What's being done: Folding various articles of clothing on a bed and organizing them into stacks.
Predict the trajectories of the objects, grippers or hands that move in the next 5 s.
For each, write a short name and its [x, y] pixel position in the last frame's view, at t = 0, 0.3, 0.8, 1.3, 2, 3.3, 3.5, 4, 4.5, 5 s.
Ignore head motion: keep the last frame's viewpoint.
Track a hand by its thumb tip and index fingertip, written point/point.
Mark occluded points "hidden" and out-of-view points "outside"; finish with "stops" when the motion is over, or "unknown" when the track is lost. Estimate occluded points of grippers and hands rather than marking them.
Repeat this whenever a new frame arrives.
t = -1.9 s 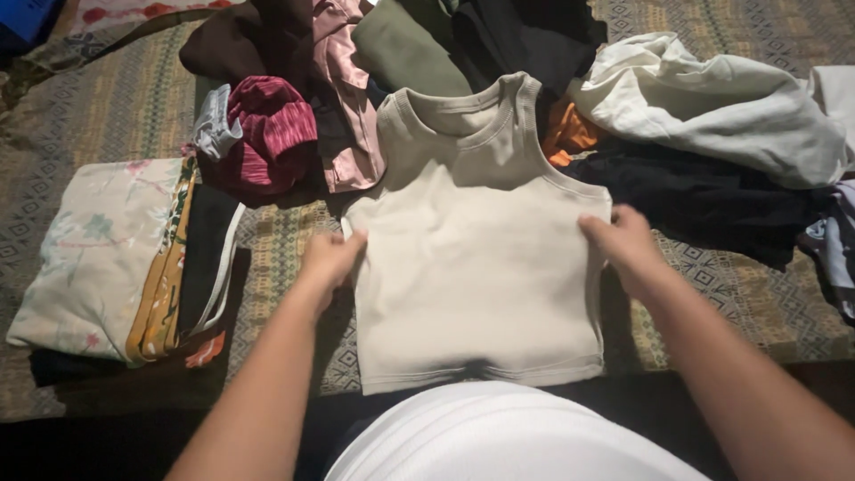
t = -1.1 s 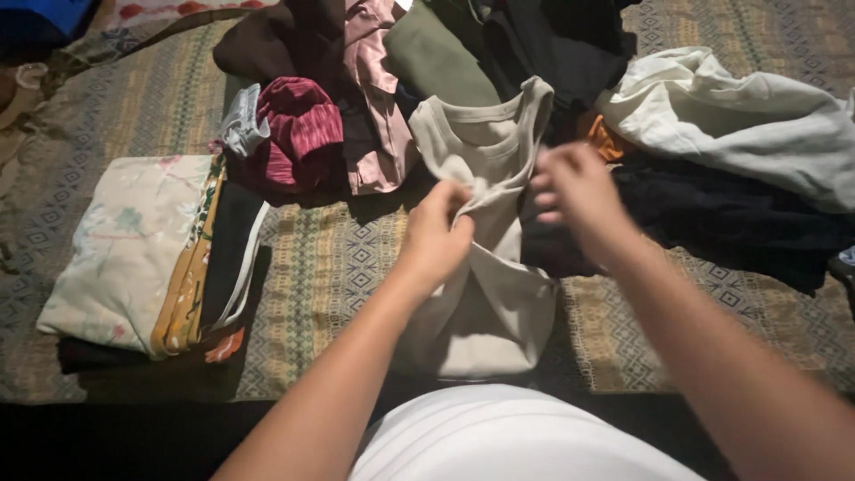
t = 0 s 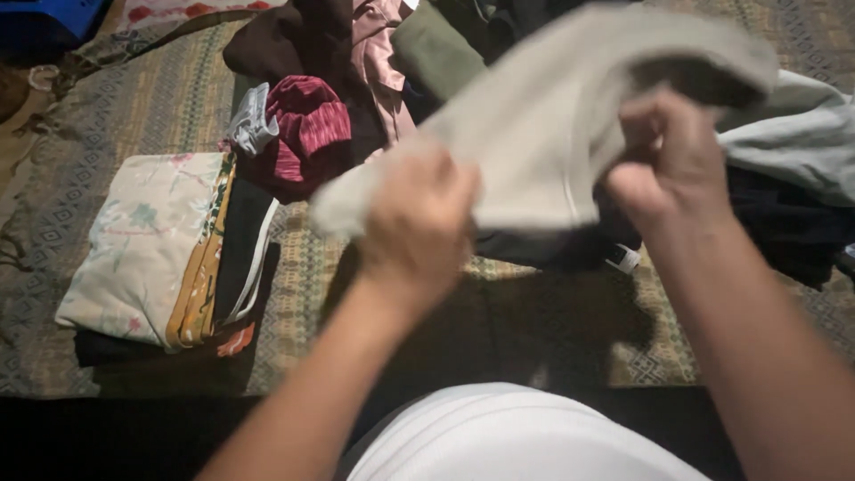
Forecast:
beige tank top: [541, 140] [522, 233] [544, 208] [503, 239] [528, 239] [502, 198] [470, 189] [364, 247] [331, 261] [330, 261]
left hand: [453, 200]/[462, 190] [444, 253]/[402, 222] [410, 203]/[403, 195] [416, 240]/[413, 247] [514, 180]/[506, 175] [510, 167]/[498, 135] [442, 176]/[444, 136] [321, 235]/[304, 238] [275, 249]/[266, 254] [324, 249]/[293, 218]
right hand: [628, 109]/[618, 91] [643, 178]/[629, 179] [690, 152]/[668, 149] [578, 172]/[579, 160] [558, 238]/[533, 195] [576, 152]/[565, 170] [538, 155]/[497, 173] [363, 206]/[370, 220] [294, 289]/[328, 206] [318, 259]/[327, 217]

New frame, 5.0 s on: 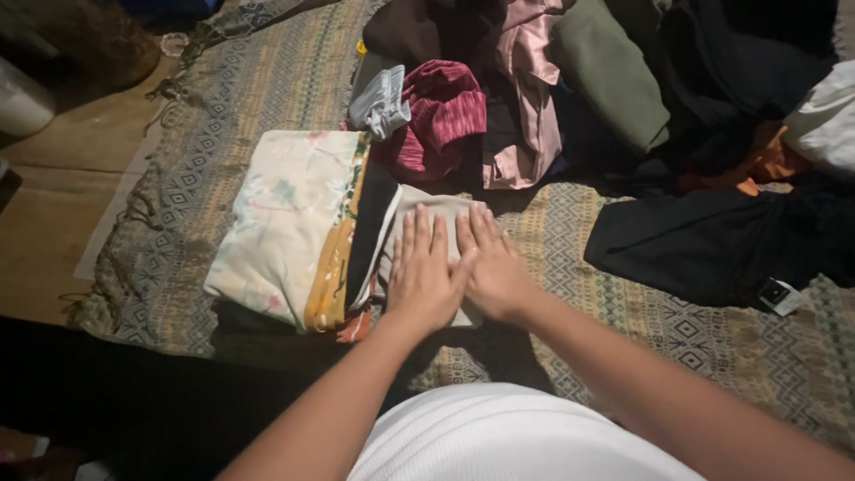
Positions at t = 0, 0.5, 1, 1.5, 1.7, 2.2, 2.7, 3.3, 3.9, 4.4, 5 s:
olive green tank top: [611, 75] [611, 75] [611, 75] [611, 75] [611, 75] [739, 81] [727, 196] [798, 201] [809, 209] [792, 294] [782, 290]
left hand: [471, 250]/[433, 211] [483, 284]/[457, 208] [518, 265]/[490, 204] [687, 218]/[664, 130] [710, 180]/[689, 91] [744, 112]/[775, 97] [757, 251]/[693, 215] outside outside [707, 329]/[670, 313] [722, 165]/[707, 153]
right hand: [454, 258]/[465, 213] [481, 283]/[484, 235] [571, 271]/[589, 214] [706, 246]/[766, 165] [745, 235]/[811, 152] [812, 217]/[827, 184] [845, 242]/[808, 244] outside outside outside outside

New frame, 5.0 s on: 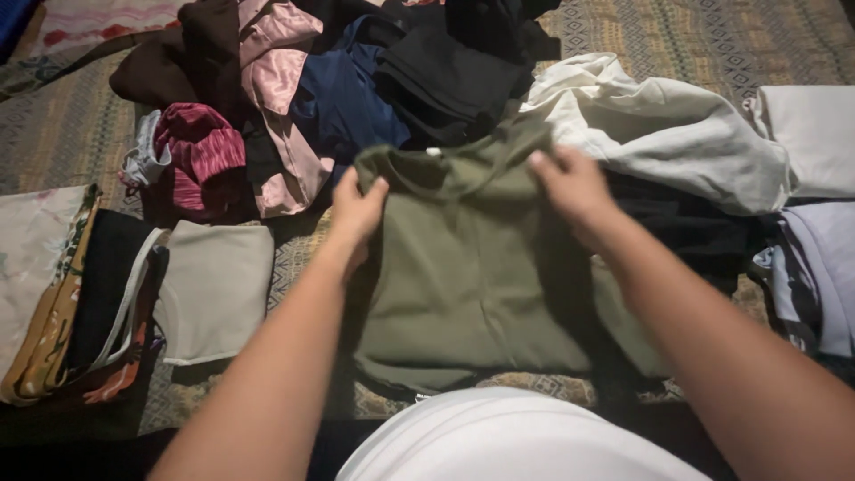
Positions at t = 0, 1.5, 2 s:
olive green tank top: [481, 274] [498, 242] [503, 271]
left hand: [385, 176]/[382, 166] [358, 292]/[347, 291] [406, 222]/[381, 229]
right hand: [528, 163]/[526, 165] [647, 275]/[659, 281] [601, 223]/[614, 231]

